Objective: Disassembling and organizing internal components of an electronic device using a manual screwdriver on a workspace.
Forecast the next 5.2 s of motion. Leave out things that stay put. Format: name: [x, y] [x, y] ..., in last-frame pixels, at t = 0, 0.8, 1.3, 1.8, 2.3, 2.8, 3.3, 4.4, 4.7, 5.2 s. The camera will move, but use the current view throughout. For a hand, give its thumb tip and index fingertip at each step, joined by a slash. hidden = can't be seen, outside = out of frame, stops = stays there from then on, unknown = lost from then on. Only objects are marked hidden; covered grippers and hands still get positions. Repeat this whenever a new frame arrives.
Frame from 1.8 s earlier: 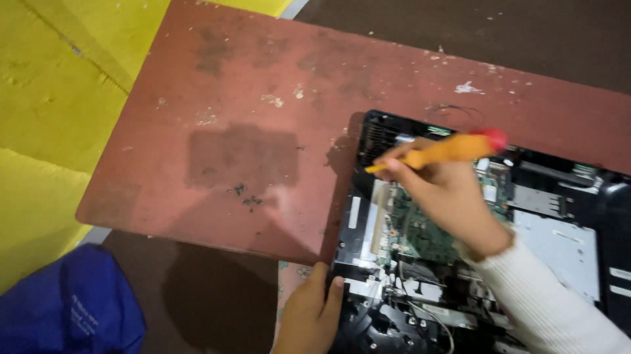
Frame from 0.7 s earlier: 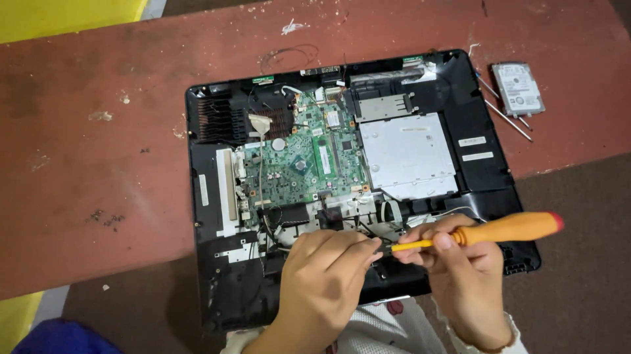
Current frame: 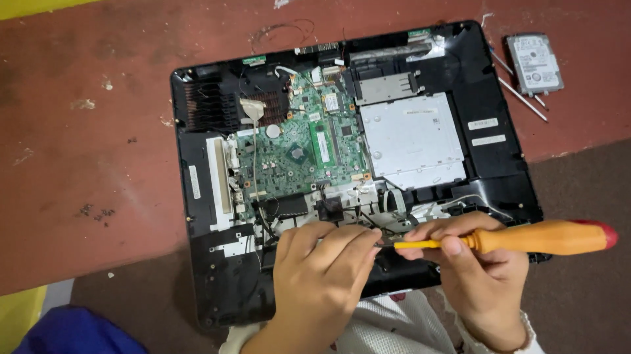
orange screwdriver with red cap: [513, 239] [500, 224] [502, 181] [413, 71] [413, 71] [412, 70] [419, 93] [413, 101] [403, 106] [386, 115]
open black computer chassis: [350, 172] [350, 172] [350, 172] [336, 150] [333, 145] [335, 147] [336, 148] [337, 153] stops
small black screw: [384, 245] [388, 234] [372, 175] [360, 130] [354, 129] [355, 129] [355, 127] [353, 130] [352, 130] hidden
left hand: [375, 242]/[375, 231] [374, 226]/[379, 224] [395, 229]/[367, 177] [225, 142]/[194, 112] [226, 139]/[201, 114] stops
right hand: [450, 238]/[441, 235] [451, 224]/[441, 225] [460, 174]/[463, 197] [379, 100]/[385, 105] [374, 103]/[389, 111] [374, 101]/[385, 104] [372, 106]/[370, 122] [371, 121]/[372, 124] [359, 126]/[371, 121] [367, 128]/[358, 135]

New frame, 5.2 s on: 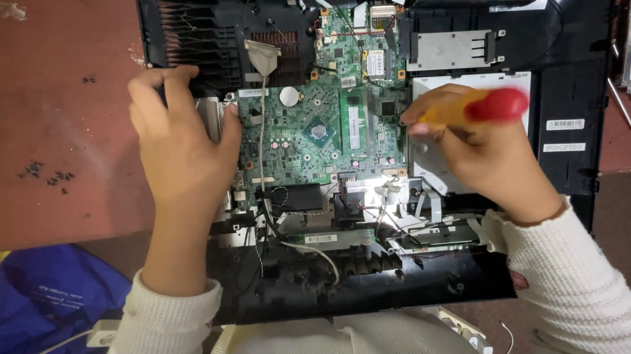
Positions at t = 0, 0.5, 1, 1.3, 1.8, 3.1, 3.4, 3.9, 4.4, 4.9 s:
orange screwdriver with red cap: [458, 110] [473, 74] [480, 105] [438, 135] [468, 86] [492, 102] [485, 103] [487, 93] [457, 103] [465, 85]
left hand: [226, 109]/[194, 73] [226, 110]/[194, 75] [225, 112]/[187, 76] [408, 175]/[400, 110] [478, 104]/[493, 75] [463, 93]/[487, 105] [462, 94]/[489, 107] [443, 113]/[491, 100] [448, 120]/[477, 71] [466, 98]/[492, 79]
right hand: [425, 121]/[412, 129] [411, 115]/[418, 107] [393, 131]/[429, 127] [391, 133]/[433, 136] [414, 119]/[422, 125] [554, 114]/[575, 39] [530, 85]/[520, 63] [456, 94]/[561, 100] [459, 78]/[463, 86] [459, 89]/[501, 48]

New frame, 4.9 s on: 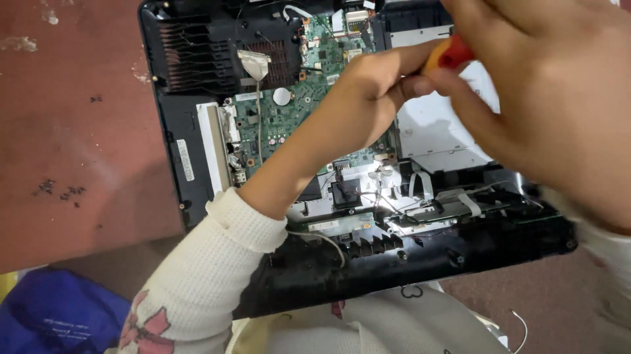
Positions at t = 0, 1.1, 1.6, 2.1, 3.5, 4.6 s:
orange screwdriver with red cap: [436, 61] [481, 68] outside outside [457, 41] [455, 41]
silver hard drive: [592, 32] [592, 32] [592, 32] [590, 21] [435, 37] [436, 38]
open black computer chassis: [355, 131] [355, 131] [344, 144] [342, 140] [349, 163] [352, 159]
left hand: [438, 72]/[458, 54] [359, 154]/[357, 109] [228, 184]/[167, 158] [246, 187]/[169, 154] [238, 201]/[160, 167] [240, 201]/[168, 164]
right hand: [431, 64]/[459, 24] [465, 50]/[522, 54] outside [572, 45]/outside [459, 73]/[460, 38] [452, 78]/[452, 45]

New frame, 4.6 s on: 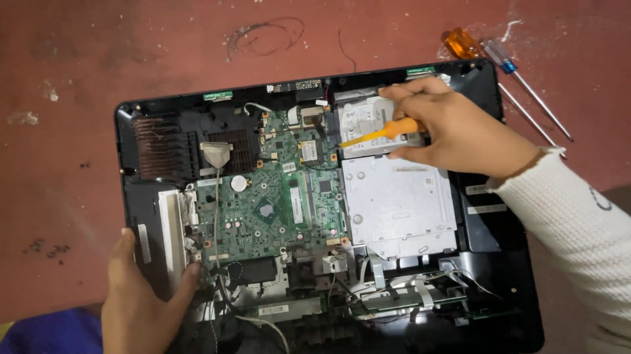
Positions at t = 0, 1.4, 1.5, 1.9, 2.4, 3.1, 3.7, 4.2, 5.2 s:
orange screwdriver with red cap: [397, 129] [402, 105] [434, 74] [442, 88] [445, 103] [450, 92] [78, 137] [91, 129] [47, 159]
silver hard drive: [378, 126] [374, 124] [377, 125] [379, 123] [382, 121] [375, 152] stops
open black computer chassis: [323, 216] [322, 215] [323, 215] [323, 215] [323, 213] [334, 225] [297, 252] [270, 250] [255, 250]
left hand: [193, 270]/[126, 234] [195, 270]/[124, 232] [195, 270]/[122, 233] [195, 269]/[123, 234] [191, 271]/[121, 232] [170, 258]/[150, 244] [230, 300]/[166, 261] [227, 297]/[162, 261] [209, 297]/[159, 260]
right hand: [396, 161]/[394, 131] [402, 125]/[418, 128] [431, 99]/[441, 103] [419, 107]/[412, 111] [415, 111]/[413, 110] [421, 103]/[411, 101] [54, 141]/[69, 135] [69, 155]/[91, 124] [43, 167]/[33, 154]

